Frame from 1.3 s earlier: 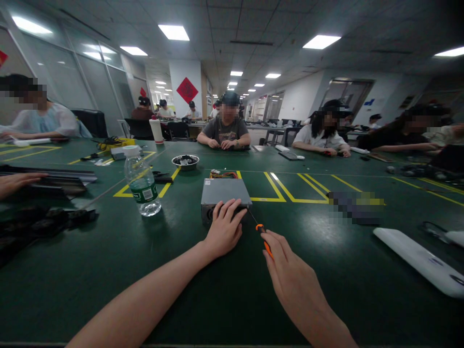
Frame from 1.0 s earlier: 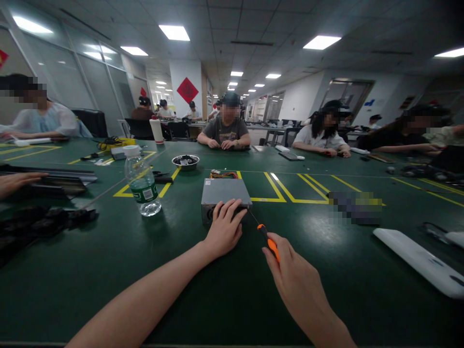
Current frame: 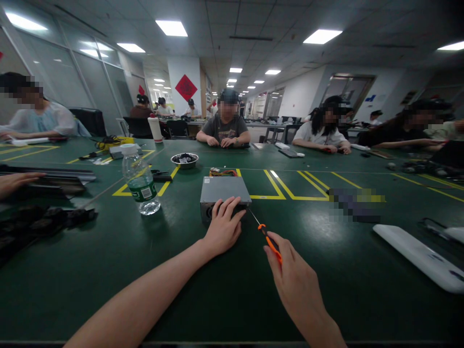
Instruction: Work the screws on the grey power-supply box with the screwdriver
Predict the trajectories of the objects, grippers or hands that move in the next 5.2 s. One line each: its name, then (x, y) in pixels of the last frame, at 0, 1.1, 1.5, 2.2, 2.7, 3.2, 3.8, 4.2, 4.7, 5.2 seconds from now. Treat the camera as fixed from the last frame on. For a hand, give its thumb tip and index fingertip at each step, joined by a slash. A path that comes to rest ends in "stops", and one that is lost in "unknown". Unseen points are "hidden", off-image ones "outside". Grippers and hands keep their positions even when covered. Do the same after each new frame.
orange and black screwdriver: (265, 233) (264, 234) (264, 236) (264, 234) (262, 239) (262, 240) (250, 239) (256, 239) (259, 233) (258, 233)
left hand: (239, 223)/(246, 212) (239, 223)/(246, 210) (238, 223)/(245, 210) (238, 225)/(249, 210) (239, 227)/(248, 210) (239, 226)/(248, 211) (230, 214)/(234, 197) stops
right hand: (267, 248)/(267, 237) (268, 250)/(264, 238) (267, 250)/(267, 239) (269, 248)/(268, 239) (263, 252)/(264, 238) (265, 254)/(265, 240) (257, 254)/(247, 246) (263, 253)/(254, 245) (264, 246)/(257, 237) (263, 246)/(255, 237)

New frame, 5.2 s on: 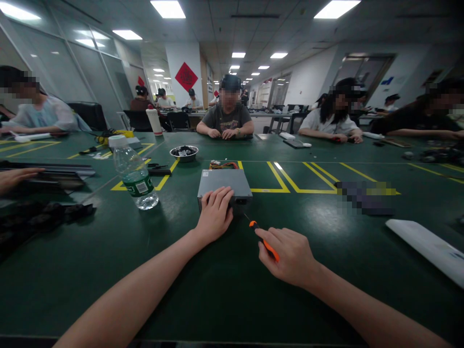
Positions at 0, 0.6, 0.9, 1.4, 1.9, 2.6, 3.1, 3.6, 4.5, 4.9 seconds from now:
orange and black screwdriver: (257, 230) (250, 229) (243, 233) (242, 232) (241, 233) (240, 234) (244, 230) (244, 231) (251, 227) (247, 231)
right hand: (263, 244)/(255, 234) (254, 252)/(247, 247) (249, 266)/(238, 251) (249, 272)/(238, 258) (247, 273)/(233, 260) (245, 271)/(237, 261) (253, 263)/(244, 254) (255, 268)/(244, 255) (258, 258)/(253, 250) (253, 267)/(252, 250)

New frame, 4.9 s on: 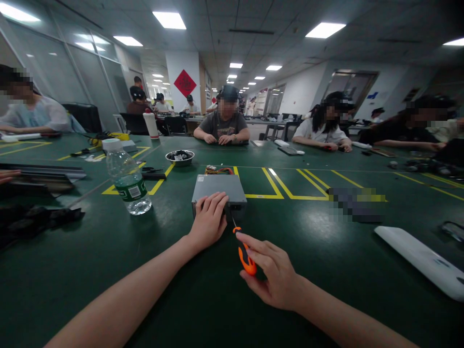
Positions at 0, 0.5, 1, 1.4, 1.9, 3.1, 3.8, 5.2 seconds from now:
orange and black screwdriver: (239, 238) (237, 238) (241, 235) (242, 237) (243, 236) (263, 230) (263, 228) (253, 232)
left hand: (224, 215)/(230, 198) (224, 213)/(229, 199) (225, 208)/(228, 200) (225, 208)/(228, 201) (225, 209)/(228, 200) (224, 209)/(228, 200) (224, 211)/(228, 200) (226, 223)/(238, 214)
right hand: (246, 275)/(244, 258) (241, 274)/(238, 263) (244, 262)/(237, 256) (246, 261)/(237, 258) (245, 260)/(236, 252) (270, 247)/(264, 241) (269, 243)/(264, 238) (256, 254)/(247, 249)

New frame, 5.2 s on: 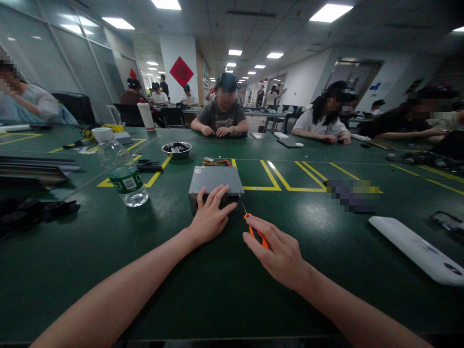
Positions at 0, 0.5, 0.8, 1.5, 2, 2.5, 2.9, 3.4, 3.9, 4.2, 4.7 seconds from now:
left hand: (223, 213)/(236, 205) (225, 212)/(237, 202) (226, 213)/(237, 202) (225, 215)/(237, 202) (222, 208)/(230, 198) (221, 209)/(229, 192) stops
right hand: (252, 243)/(244, 239) (254, 243)/(243, 238) (255, 240)/(248, 237) (253, 248)/(246, 236) (252, 254)/(241, 241) (252, 247)/(243, 239) (261, 236)/(254, 232) (261, 234)/(256, 227) (243, 250)/(243, 238) (255, 236)/(242, 226) (255, 243)/(251, 242)

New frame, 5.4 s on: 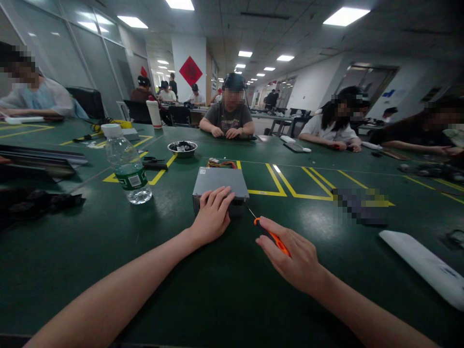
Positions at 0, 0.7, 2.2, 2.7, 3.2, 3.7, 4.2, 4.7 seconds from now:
right hand: (265, 243)/(257, 240) (260, 249)/(252, 245) (264, 244)/(256, 242) (263, 246)/(256, 243) (261, 248)/(256, 247) (259, 250)/(253, 250) (258, 250)/(254, 249) (264, 246)/(257, 240)

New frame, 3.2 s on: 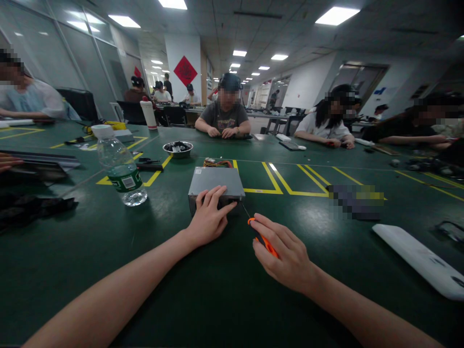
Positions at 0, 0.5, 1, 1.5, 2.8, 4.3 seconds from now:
orange and black screwdriver: (256, 228) (254, 229) (253, 230) (257, 227) (257, 231) (243, 228)
left hand: (224, 215)/(236, 203) (224, 215)/(236, 204) (223, 215)/(236, 205) (228, 221)/(242, 205) (233, 222)/(242, 204) (217, 209)/(223, 192)
right hand: (257, 245)/(252, 245) (255, 247)/(249, 248) (254, 247)/(249, 247) (259, 243)/(252, 238) (260, 249)/(255, 248) (249, 245)/(243, 247)

